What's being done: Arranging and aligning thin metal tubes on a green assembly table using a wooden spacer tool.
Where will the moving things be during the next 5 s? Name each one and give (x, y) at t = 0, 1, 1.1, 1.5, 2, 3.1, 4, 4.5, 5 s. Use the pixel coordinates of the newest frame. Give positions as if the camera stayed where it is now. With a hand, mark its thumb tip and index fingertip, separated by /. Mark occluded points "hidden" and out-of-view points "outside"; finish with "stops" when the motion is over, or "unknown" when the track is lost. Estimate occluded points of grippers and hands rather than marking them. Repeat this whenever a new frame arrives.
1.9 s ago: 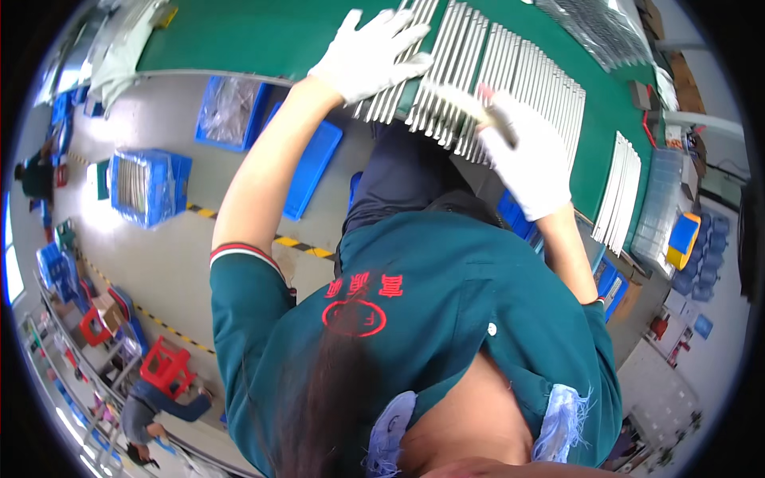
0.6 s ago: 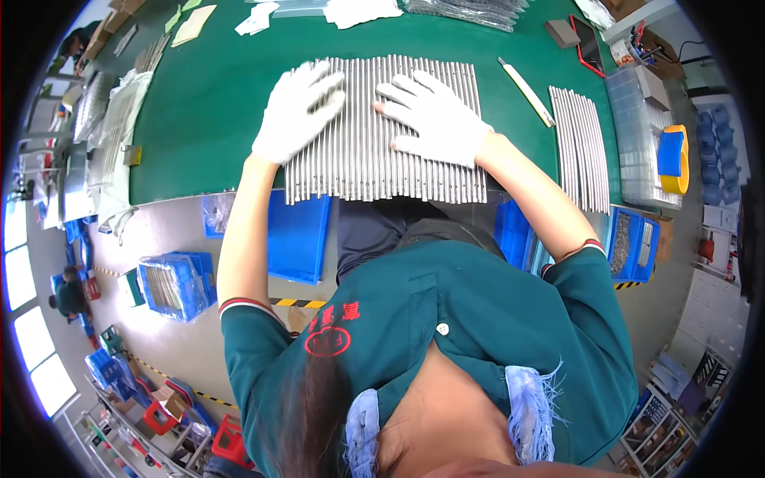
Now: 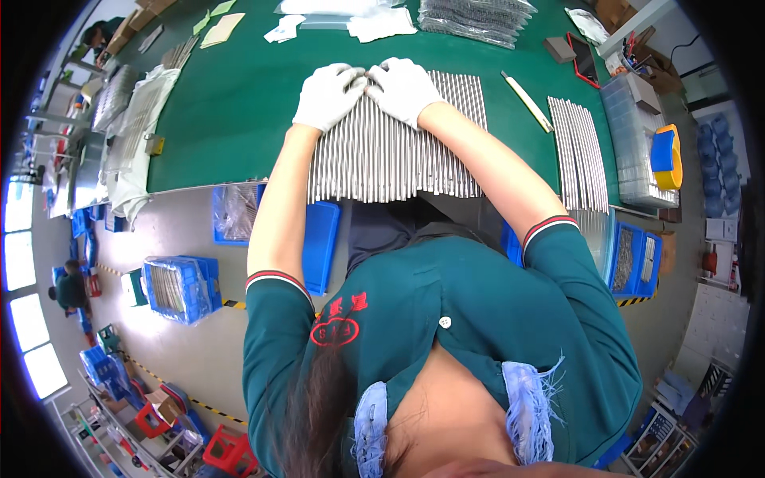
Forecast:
bunch of thin metal tubes: (392, 137) (398, 139) (402, 141) (397, 140) (399, 148) (392, 54) (395, 120) (392, 125) (385, 129)
left hand: (362, 82)/(360, 72) (329, 108)/(322, 96) (332, 109)/(323, 97) (331, 108)/(324, 94) (298, 201)/(296, 152) (410, 41)/(391, 22) (412, 85)/(379, 55) (354, 111)/(328, 83) (342, 111)/(327, 82)
right hand: (362, 87)/(371, 74) (438, 68)/(440, 52) (445, 77)/(449, 67) (437, 86)/(436, 76) (514, 199)/(489, 130) (396, 63)/(384, 48) (389, 120)/(394, 150) (461, 136)/(463, 102) (386, 145)/(370, 104)

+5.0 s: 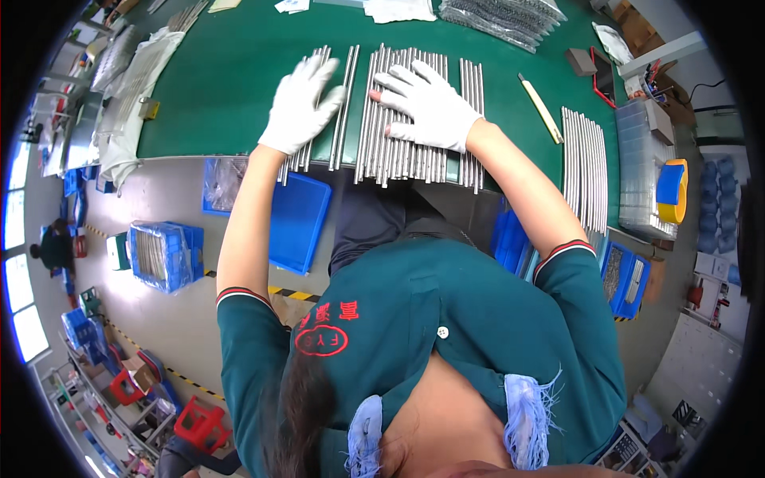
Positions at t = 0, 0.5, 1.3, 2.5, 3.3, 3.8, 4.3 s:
bunch of thin metal tubes: (385, 115) (398, 120) (382, 118) (396, 118) (398, 127) stops
left hand: (342, 92)/(331, 60) (374, 124)/(372, 83) (336, 96)/(308, 77) (427, 123)/(422, 73) (380, 202)/(372, 143) (415, 206)/(420, 148) (451, 211)/(465, 164)
right hand: (384, 131)/(372, 88) (471, 144)/(457, 105) (387, 136)/(379, 94) (441, 109)/(431, 77) (321, 18)/(304, 45) (374, 10)/(349, 33) (421, 12)/(391, 33)

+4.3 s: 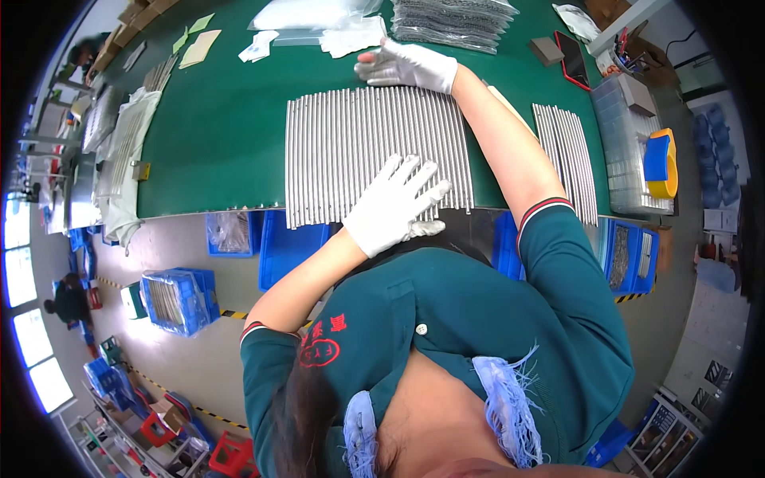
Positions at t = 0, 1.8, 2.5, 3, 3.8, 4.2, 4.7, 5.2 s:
bunch of thin metal tubes: (378, 152) (373, 160) (392, 161) (386, 164) (379, 164) (393, 160) (391, 158) (401, 158)
left hand: (439, 229)/(446, 181) (322, 158)/(319, 121) (378, 165)/(375, 124) (343, 167)/(346, 129) (351, 166)/(353, 128) (398, 165)/(394, 122) (354, 140)/(341, 104) (371, 155)/(373, 116)
right hand: (378, 36)/(356, 61) (383, 164)/(365, 124) (434, 163)/(410, 125) (412, 168)/(390, 124) (405, 167)/(381, 124) (440, 160)/(416, 123) (456, 160)/(432, 125) (442, 162)/(423, 123)

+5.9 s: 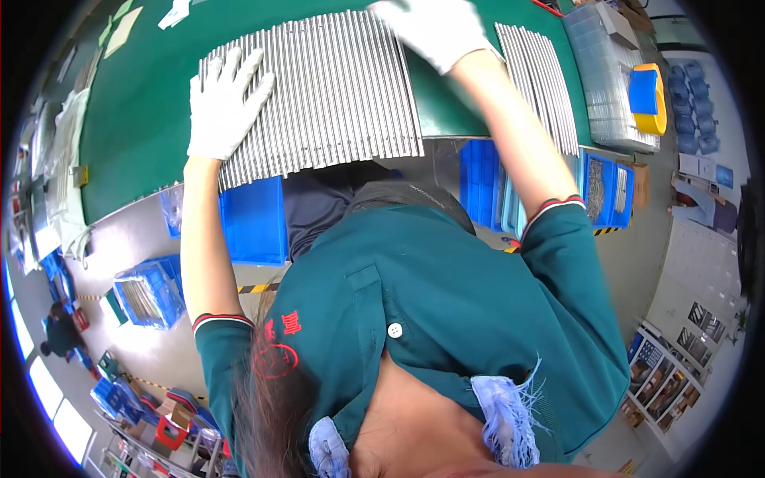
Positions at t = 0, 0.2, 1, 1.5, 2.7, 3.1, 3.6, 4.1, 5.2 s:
cream-colored flat knife tool: (474, 27) (475, 25) (451, 159) (454, 152) (457, 156) (455, 153) (437, 153) (437, 145) (461, 161)
left hand: (251, 91)/(258, 68) (264, 83)/(258, 51) (413, 115)/(404, 63) (415, 118)/(406, 63) (433, 116)/(415, 57) (432, 116)/(414, 55) (409, 115)/(398, 59) (408, 111)/(395, 56) (440, 105)/(431, 47)
right hand: (372, 15)/outside (455, 15)/(471, 20) (468, 166)/(457, 145) (462, 158)/(457, 138) (470, 164)/(472, 149) (471, 159)/(471, 143) (444, 158)/(451, 150) (444, 156)/(446, 142) (472, 173)/(471, 154)

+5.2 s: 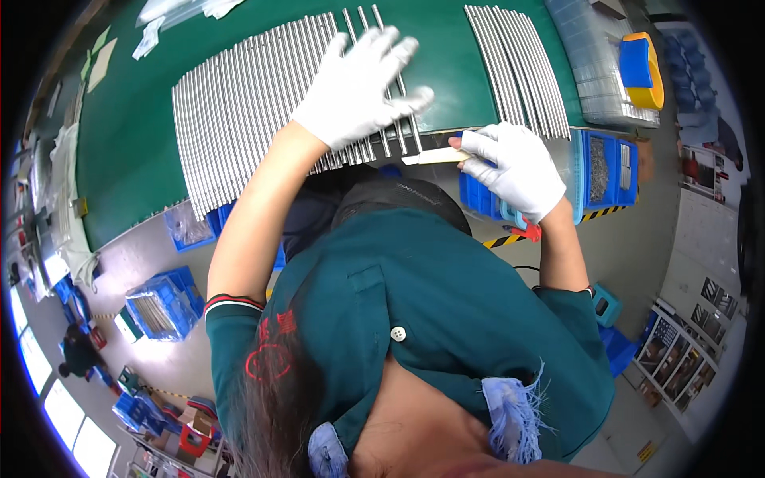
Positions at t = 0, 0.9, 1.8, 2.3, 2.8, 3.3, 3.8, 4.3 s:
cream-colored flat knife tool: (445, 155) (434, 150) (443, 146) (433, 155) (426, 152) (417, 152) (425, 145) (427, 153)
left hand: (418, 98)/(402, 38) (403, 101)/(380, 43) (374, 98)/(351, 38) (395, 94)/(374, 39) (384, 100)/(359, 40) (385, 98)/(360, 41) (388, 96)/(363, 40) (406, 96)/(379, 33)
right hand: (457, 167)/(456, 147) (454, 154)/(448, 137) (460, 154)/(456, 135) (452, 164)/(445, 143) (443, 160)/(438, 142) (437, 155)/(428, 139) (444, 148)/(439, 132) (447, 163)/(439, 142)

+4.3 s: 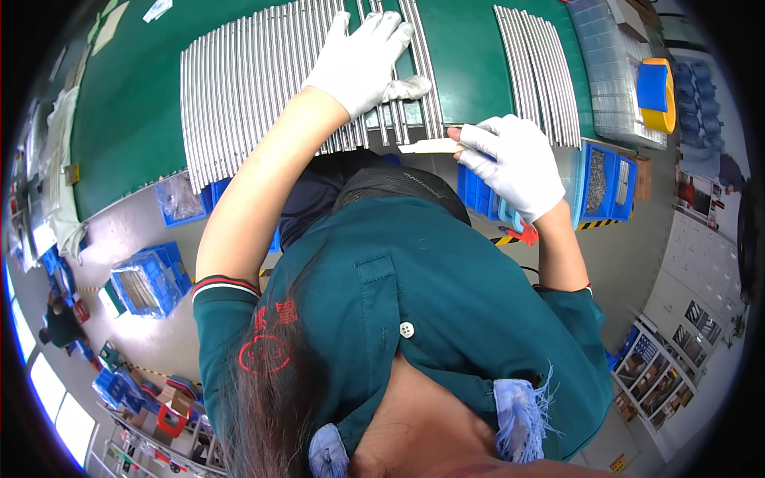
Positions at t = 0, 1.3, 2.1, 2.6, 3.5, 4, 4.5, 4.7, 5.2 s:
cream-colored flat knife tool: (440, 146) (448, 140) (442, 148) (443, 148) (446, 145) (435, 147) (423, 143) stops
right hand: (458, 157)/(453, 136) (462, 145)/(459, 128) (461, 159)/(456, 136) (460, 157)/(456, 136) (463, 156)/(456, 131) (454, 158)/(447, 136) (441, 154)/(437, 135) (436, 144)/(433, 129) (443, 147)/(434, 127)

